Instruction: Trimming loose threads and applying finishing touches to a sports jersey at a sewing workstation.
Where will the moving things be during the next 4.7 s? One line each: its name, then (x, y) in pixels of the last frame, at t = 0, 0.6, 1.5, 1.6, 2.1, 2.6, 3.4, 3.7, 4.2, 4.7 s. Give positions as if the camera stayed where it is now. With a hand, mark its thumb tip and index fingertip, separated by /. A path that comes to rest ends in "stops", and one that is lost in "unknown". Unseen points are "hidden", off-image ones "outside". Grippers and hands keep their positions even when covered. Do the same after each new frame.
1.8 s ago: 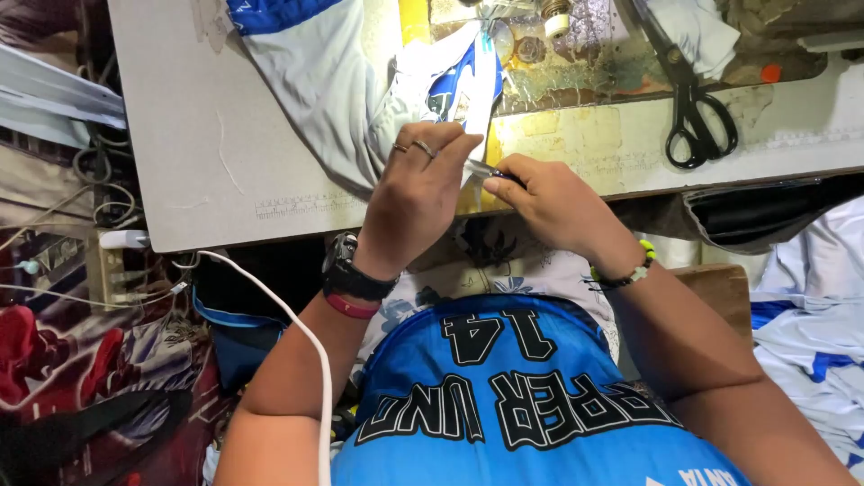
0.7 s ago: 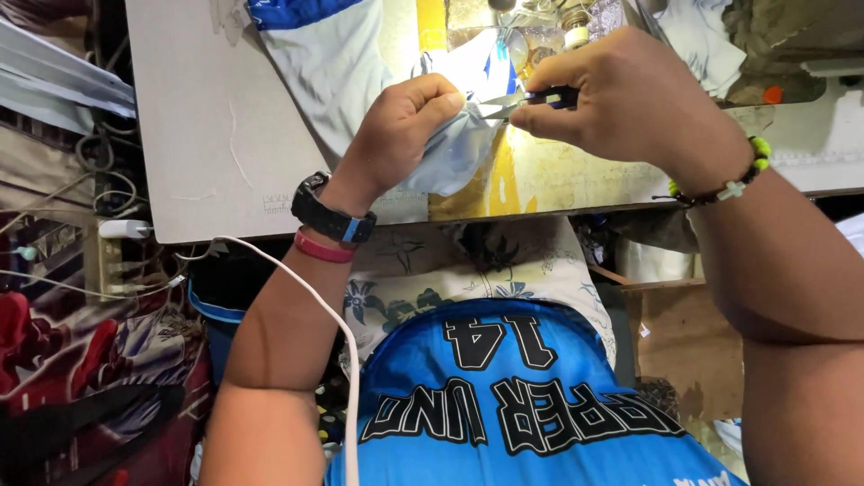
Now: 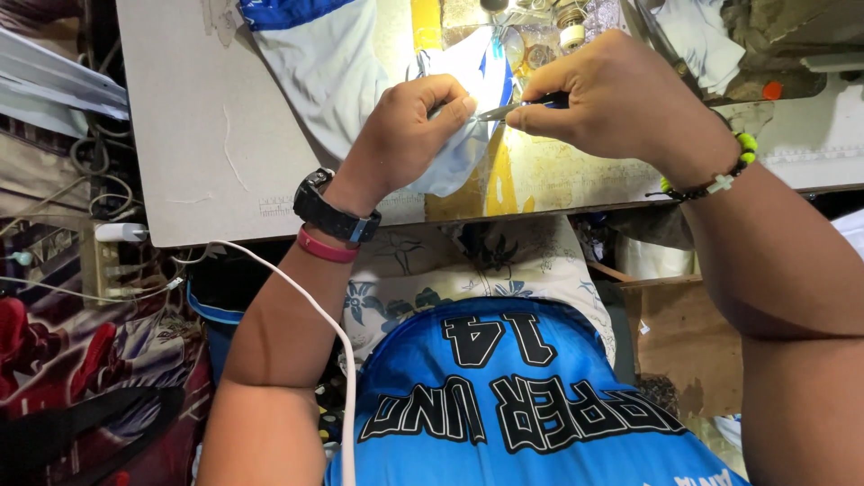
pale jersey sleeve with blue cuff: (365, 88) (362, 87) (365, 85) (365, 85) (365, 84) (335, 59) (390, 126) (340, 54) (377, 87) (381, 91)
blue thread snips: (527, 104) (525, 106) (526, 108) (526, 108) (534, 103) (635, 81) stops
left hand: (472, 101)/(449, 130) (470, 103)/(450, 132) (473, 106)/(454, 133) (473, 106)/(457, 133) (473, 121)/(470, 133) (429, 80)/(417, 92) (467, 87)/(448, 91) (483, 119)/(470, 119) (457, 96)/(479, 82) (488, 118)/(486, 126)
right hand: (510, 118)/(541, 125) (508, 121)/(538, 126) (513, 122)/(534, 121) (509, 121)/(542, 125) (514, 121)/(561, 133) (543, 122)/(548, 145) (486, 114)/(477, 109) (495, 113)/(481, 116) (531, 192)/(507, 196) (522, 196)/(503, 192)

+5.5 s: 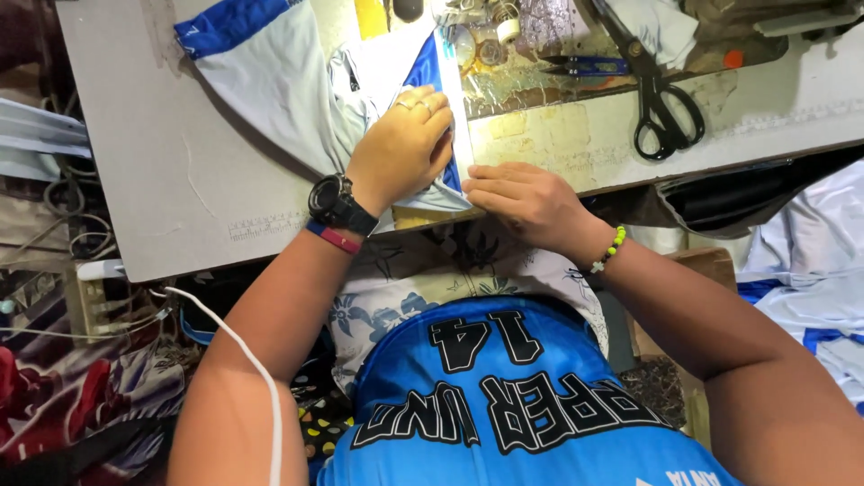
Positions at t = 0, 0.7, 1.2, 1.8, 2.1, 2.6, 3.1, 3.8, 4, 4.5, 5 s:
pale jersey sleeve with blue cuff: (324, 108) (309, 58) (307, 58) (298, 48) (295, 42) (290, 51) (307, 59) (312, 69) (312, 72) (304, 54) (295, 53)
left hand: (452, 130)/(449, 123) (437, 76)/(443, 55) (439, 103)/(443, 102) (430, 77)/(440, 76) (449, 106)/(435, 90) (458, 118)/(447, 130) (441, 86)/(439, 101) (445, 118)/(442, 126) (442, 131)/(452, 117) (443, 95)/(434, 97) (437, 103)/(433, 96)
right hand: (483, 198)/(467, 196) (456, 132)/(466, 146) (453, 135)/(453, 127) (458, 97)/(447, 106) (460, 81)/(445, 79) (457, 94)/(448, 95) (455, 133)/(460, 135) (457, 153)/(457, 146) (459, 161)/(454, 146) (453, 127)/(450, 106) (459, 121)/(456, 100)

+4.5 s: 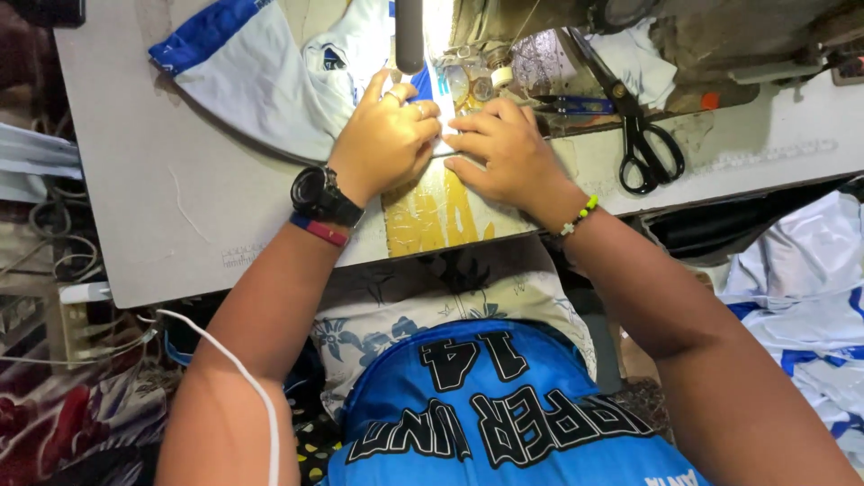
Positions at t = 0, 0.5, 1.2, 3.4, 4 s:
pale jersey sleeve with blue cuff: (304, 92) (295, 92) (297, 88) (163, 141) (159, 201)
blue thread snips: (576, 104) (576, 104) (576, 104) (576, 104) (351, 159)
left hand: (437, 132)/(429, 133) (432, 140)/(428, 133) (420, 130)/(434, 131) (288, 79)/(237, 46) (284, 153)/(239, 111)
right hand: (447, 162)/(444, 142) (452, 158)/(450, 137) (452, 150)/(449, 134) (598, 91)/(598, 87) (358, 169)/(384, 170)

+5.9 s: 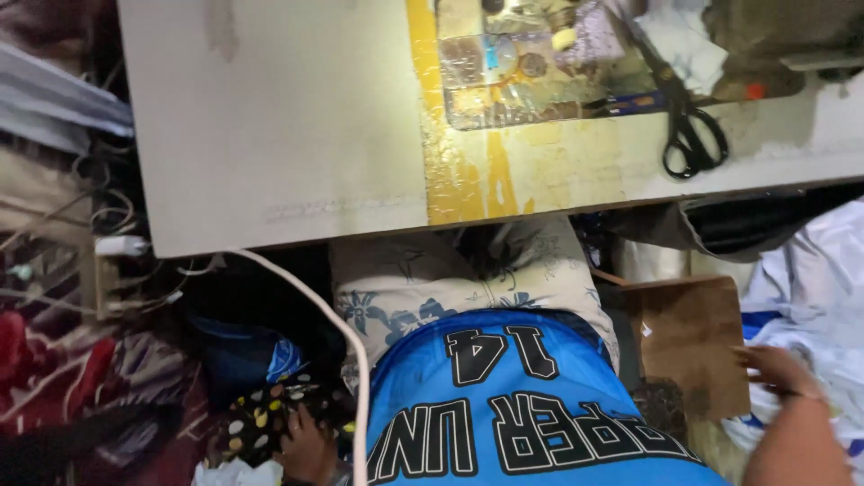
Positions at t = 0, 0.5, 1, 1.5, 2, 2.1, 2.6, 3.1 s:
pale jersey sleeve with long blue printed panel: (239, 474) (246, 468) (253, 462) (482, 222) (521, 229) (504, 216) (446, 192) (536, 168)
right hand: (737, 351)/(737, 349) (652, 286)/(644, 289) (648, 294)/(652, 303) (498, 276)/(497, 182) (516, 267)/(515, 190) (510, 254)/(513, 192) (539, 290)/(545, 288) (493, 221)/(546, 142)

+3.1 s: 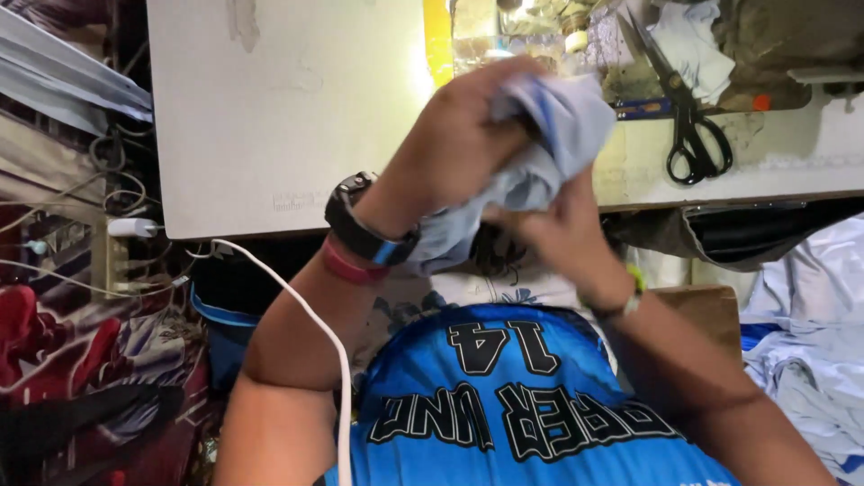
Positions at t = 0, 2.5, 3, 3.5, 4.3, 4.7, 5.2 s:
pale jersey sleeve with long blue printed panel: (533, 155) (583, 288) (550, 229) (570, 210) (338, 104) (330, 66) (350, 101)
left hand: (539, 119)/(557, 78) (355, 340)/(369, 294) (328, 313)/(341, 310) (391, 171)/(403, 142) (498, 150)/(504, 111) (448, 142)/(449, 109) (454, 168)/(469, 155)

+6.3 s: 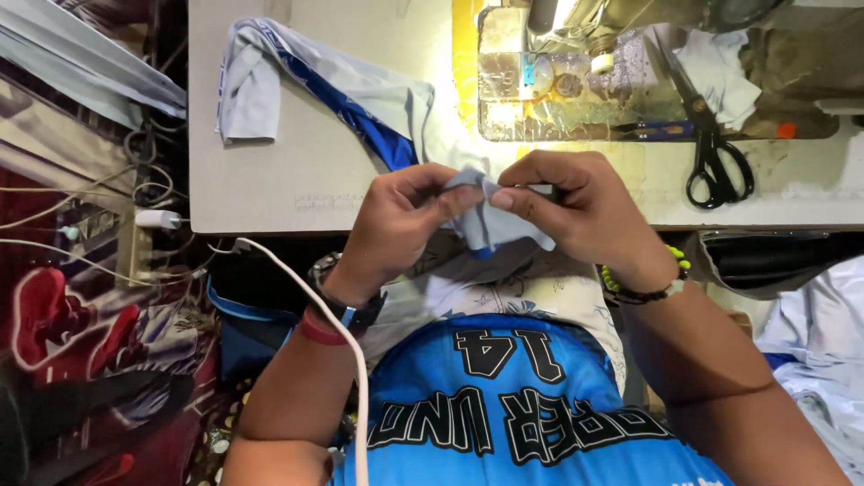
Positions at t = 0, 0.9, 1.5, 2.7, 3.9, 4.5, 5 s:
pale jersey sleeve with long blue printed panel: (375, 124) (376, 119) (383, 122) (392, 115) (398, 114) stops
large black tailor scissors: (705, 130) (705, 130) (705, 130) (711, 180) (570, 239) (571, 240) (580, 241)
left hand: (482, 197)/(483, 190) (471, 173)/(471, 168) (487, 173)/(495, 181) (504, 181)/(508, 168) (493, 188)/(492, 176) (490, 179)/(493, 167) (504, 191)/(508, 177)
right hand: (495, 199)/(494, 197) (501, 192)/(501, 200) (509, 194)/(510, 207) (721, 222)/(701, 213) (572, 292)/(597, 279) (573, 288)/(596, 287) (571, 286)/(599, 289)

